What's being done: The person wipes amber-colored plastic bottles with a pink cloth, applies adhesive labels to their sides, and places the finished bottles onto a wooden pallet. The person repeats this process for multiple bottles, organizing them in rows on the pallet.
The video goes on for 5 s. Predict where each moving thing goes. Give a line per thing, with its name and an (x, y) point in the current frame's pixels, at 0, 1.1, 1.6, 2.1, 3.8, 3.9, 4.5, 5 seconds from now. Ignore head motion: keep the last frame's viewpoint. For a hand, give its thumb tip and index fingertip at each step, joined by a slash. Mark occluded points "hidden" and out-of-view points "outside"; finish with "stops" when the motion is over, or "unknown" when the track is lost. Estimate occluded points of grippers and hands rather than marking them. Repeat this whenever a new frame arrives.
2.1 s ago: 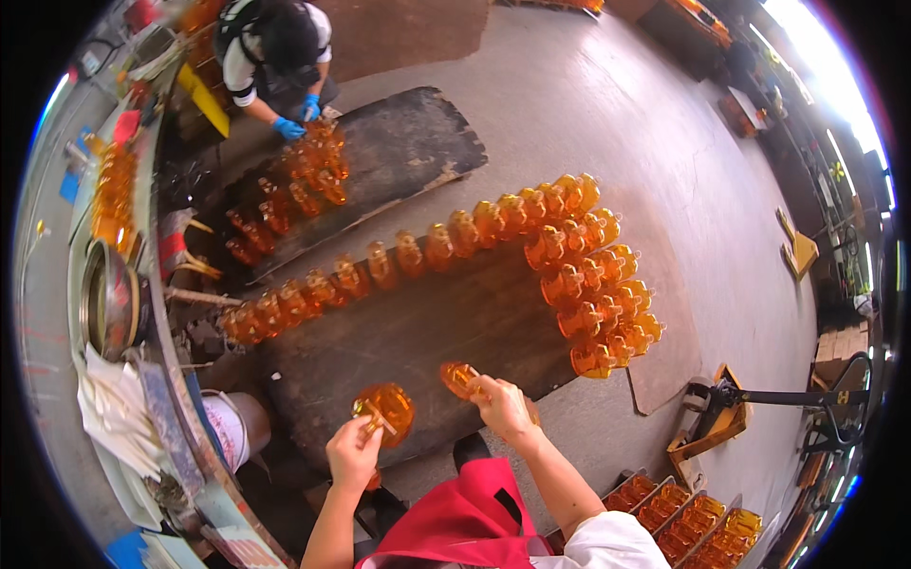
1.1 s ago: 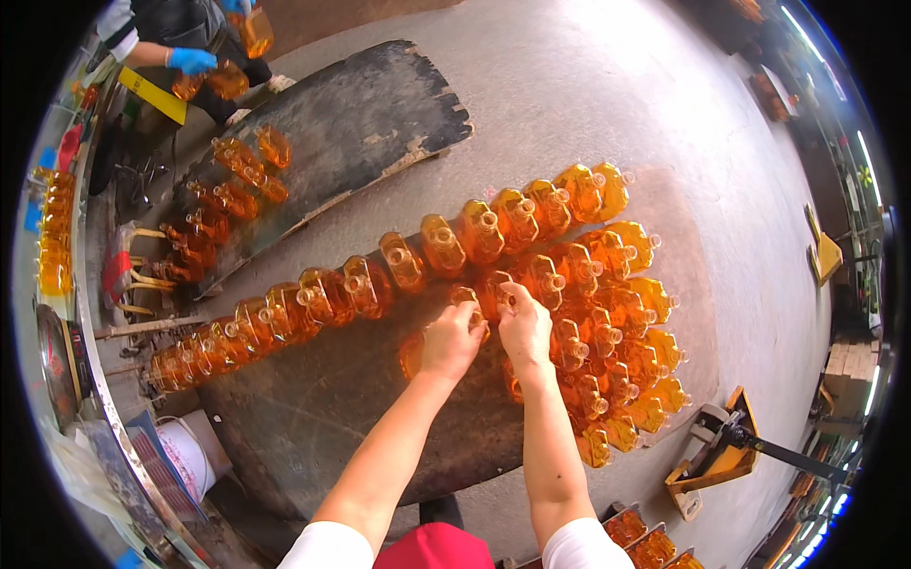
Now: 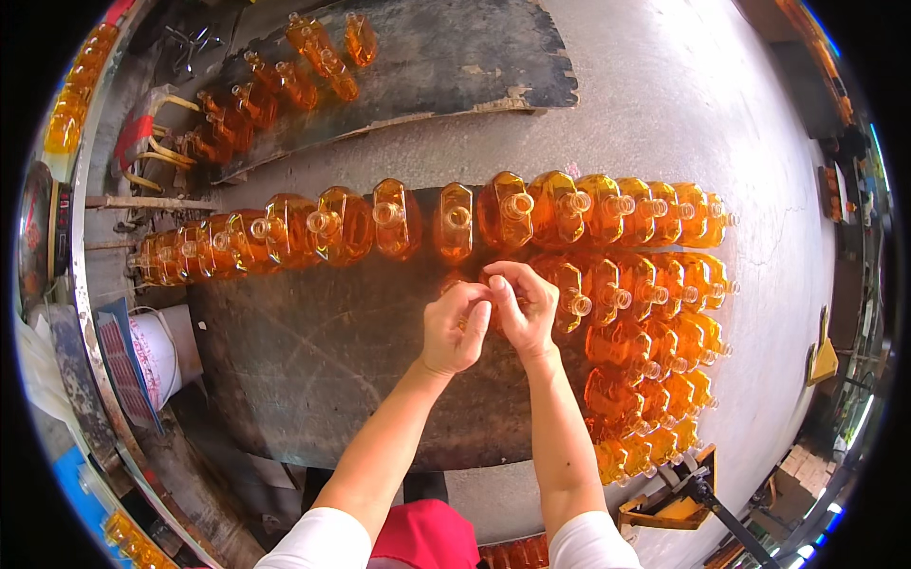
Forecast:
amber bottle: (454, 290) (456, 315) (456, 315) (454, 311) hidden hidden (461, 301) (461, 301)
amber bottle: hidden hidden hidden hidden (128, 547) (128, 547) hidden (188, 550)
amber bottle: hidden hidden hidden hidden outside outside outside (134, 538)
amber bottle: hidden hidden hidden hidden (118, 538) (118, 538) (110, 529) outside
amber bottle: hidden hidden hidden hidden outside outside outside (188, 551)
left hand: (487, 304)/(489, 294) (340, 437)/(338, 429) (364, 443)/(361, 433) (373, 453)/(370, 442) outside outside outside (142, 559)/(130, 550)
right hand: (489, 282)/(490, 270) (453, 223)/(470, 195) (452, 218)/(468, 195) (460, 320)/(474, 301) (110, 536)/(106, 531) (112, 538)/(108, 532) unknown

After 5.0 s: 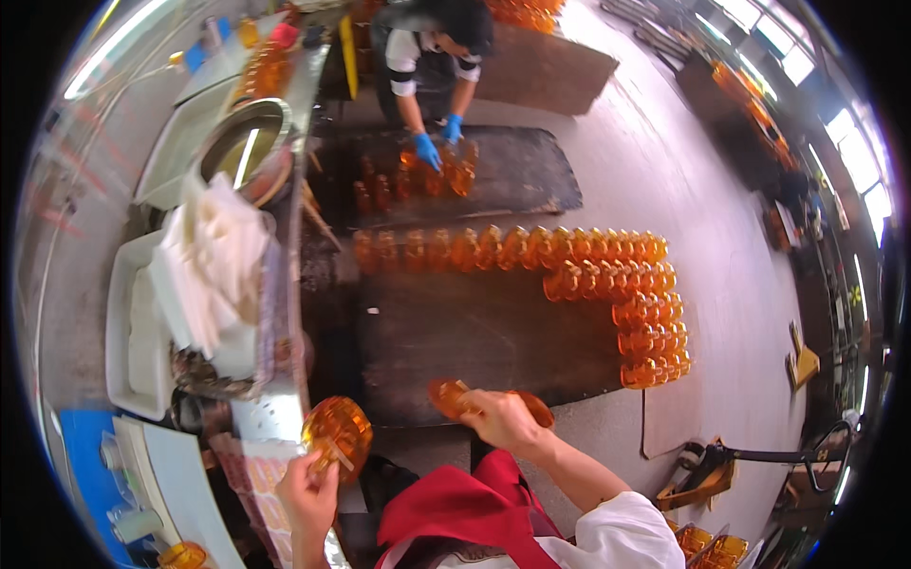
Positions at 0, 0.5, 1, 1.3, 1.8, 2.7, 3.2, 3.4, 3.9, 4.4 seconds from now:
amber bottle: (453, 398) (545, 294) (542, 277) stops
amber bottle: (337, 434) (520, 290) (522, 276) stops
amber bottle: (530, 410) (583, 326) (559, 311) (562, 316) (504, 296) (503, 281) (493, 280) stops
amber bottle: (356, 487) (483, 324) (492, 305) (488, 308) (466, 298) (471, 288) stops
left hand: (334, 467)/(318, 455) (522, 301)/(517, 292) (530, 285)/(525, 276) (527, 284)/(517, 271) (471, 262)/(476, 269) (492, 250)/(486, 240) (511, 218)/(506, 203) (509, 223)/(502, 209) (358, 531)/(342, 539) unknown
right hand: (466, 416)/(463, 401) (553, 302)/(554, 296) (546, 286)/(548, 275) (550, 289)/(557, 272) (511, 281)/(510, 281) (488, 264)/(489, 262) (525, 311)/(524, 308) (516, 318)/(515, 315) (478, 357)/(476, 353) (252, 565)/(237, 561)

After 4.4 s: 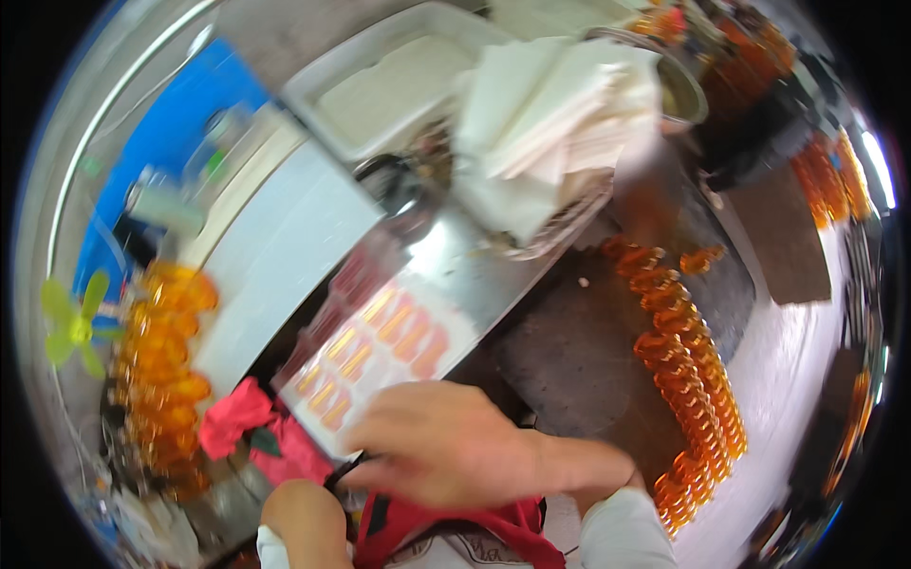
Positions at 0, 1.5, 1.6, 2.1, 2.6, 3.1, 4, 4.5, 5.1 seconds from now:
amber bottle: hidden (154, 316) (154, 315) (508, 375) (652, 347) (654, 326) stops
amber bottle: hidden (145, 353) (147, 352) (372, 344) (642, 325) (645, 307) stops
amber bottle: hidden (175, 330) (184, 335) (587, 427) (659, 390) (645, 359) (629, 340) (612, 338) (624, 288)
amber bottle: hidden (184, 402) (184, 398) (389, 372) (593, 318) (606, 306) (608, 291) (592, 294) (610, 266)
right hand: (387, 457)/(375, 440) (154, 312)/(153, 303) (156, 314)/(156, 305) (505, 422)/(516, 397) (649, 359)/(658, 354) (651, 335)/(658, 331) (627, 339)/(630, 336) (609, 357)/(615, 347) (623, 301)/(629, 292)

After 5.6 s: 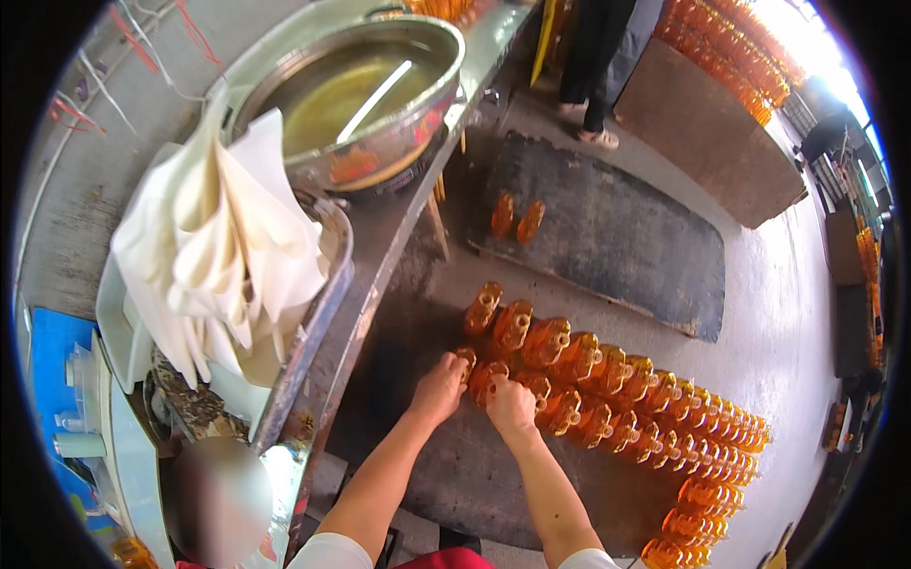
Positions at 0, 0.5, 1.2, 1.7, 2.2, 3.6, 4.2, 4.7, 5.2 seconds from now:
amber bottle: hidden hidden outside outside hidden outside (666, 522) (691, 491) (691, 491)
amber bottle: hidden hidden outside outside outside outside (656, 524) (683, 493) (685, 491)
amber bottle: hidden hidden hidden hidden hidden outside outside (668, 535) (678, 532)
amber bottle: hidden hidden hidden hidden hidden outside (633, 539) (666, 506) (673, 505)
left hand: (463, 388)/(464, 365) (438, 480)/(434, 451) outside unknown
right hand: (490, 393)/(494, 380) (490, 394)/(507, 358) outside unknown

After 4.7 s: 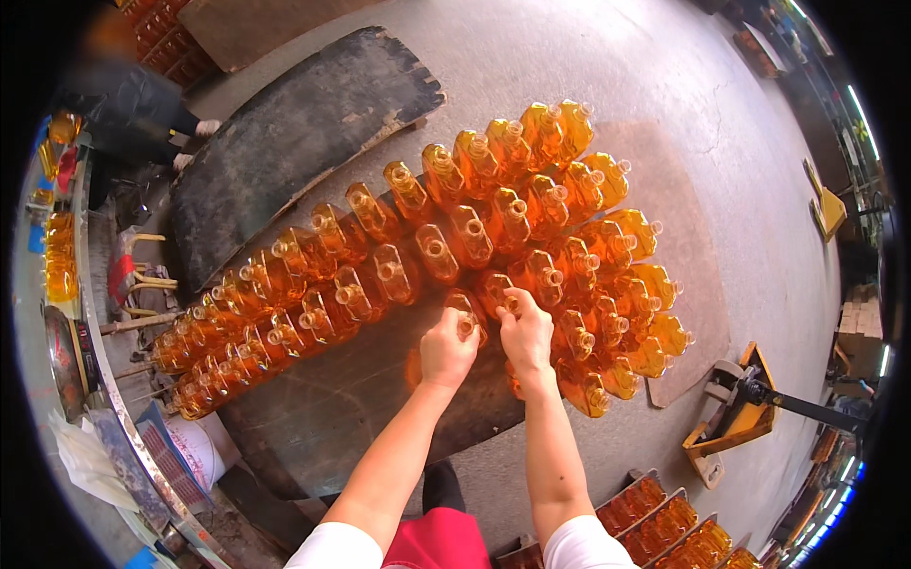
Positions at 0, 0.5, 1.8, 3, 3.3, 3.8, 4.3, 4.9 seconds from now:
amber bottle: (515, 378) (528, 365) (413, 328) (427, 340) stops
amber bottle: (416, 367) (414, 364) (372, 342) (386, 356) stops
left hand: (478, 325)/(465, 321) (476, 325)/(463, 318) (367, 343)/(380, 351) (329, 444)/(326, 435) (276, 565)/(272, 560) unknown
right hand: (503, 309)/(509, 293) (498, 310)/(505, 294) (396, 354)/(418, 350) (381, 452)/(392, 448) (296, 550)/(306, 553) outside outside outside

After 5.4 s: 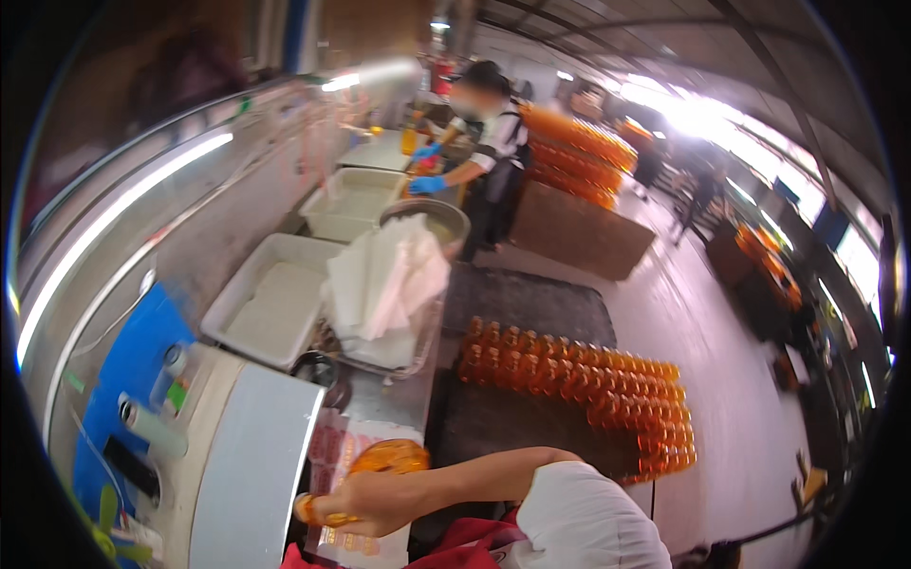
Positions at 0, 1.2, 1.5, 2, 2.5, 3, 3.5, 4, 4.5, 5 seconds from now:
amber bottle: (325, 509) (641, 449) (642, 437) (636, 427) stops
amber bottle: (390, 461) (663, 468) (660, 458) (652, 450) stops
amber bottle: hidden hidden (604, 442) (604, 441) (603, 443) (621, 443) (627, 449) stops
left hand: outside (624, 438)/(622, 433) (631, 436)/(630, 432) (631, 432)/(630, 428) (632, 434)/(628, 426) (630, 436)/(631, 442) (644, 444)/(642, 448) (645, 445)/(643, 449) (643, 443)/(641, 448) (631, 453)/(631, 452)
right hand: (342, 529)/(326, 520) (646, 455)/(648, 451) (646, 443)/(648, 438) (640, 434)/(641, 428) (641, 433)/(646, 425) (643, 446)/(646, 450) (642, 446)/(644, 447) (644, 444)/(645, 446) (646, 444)/(645, 445) (636, 456)/(640, 450)

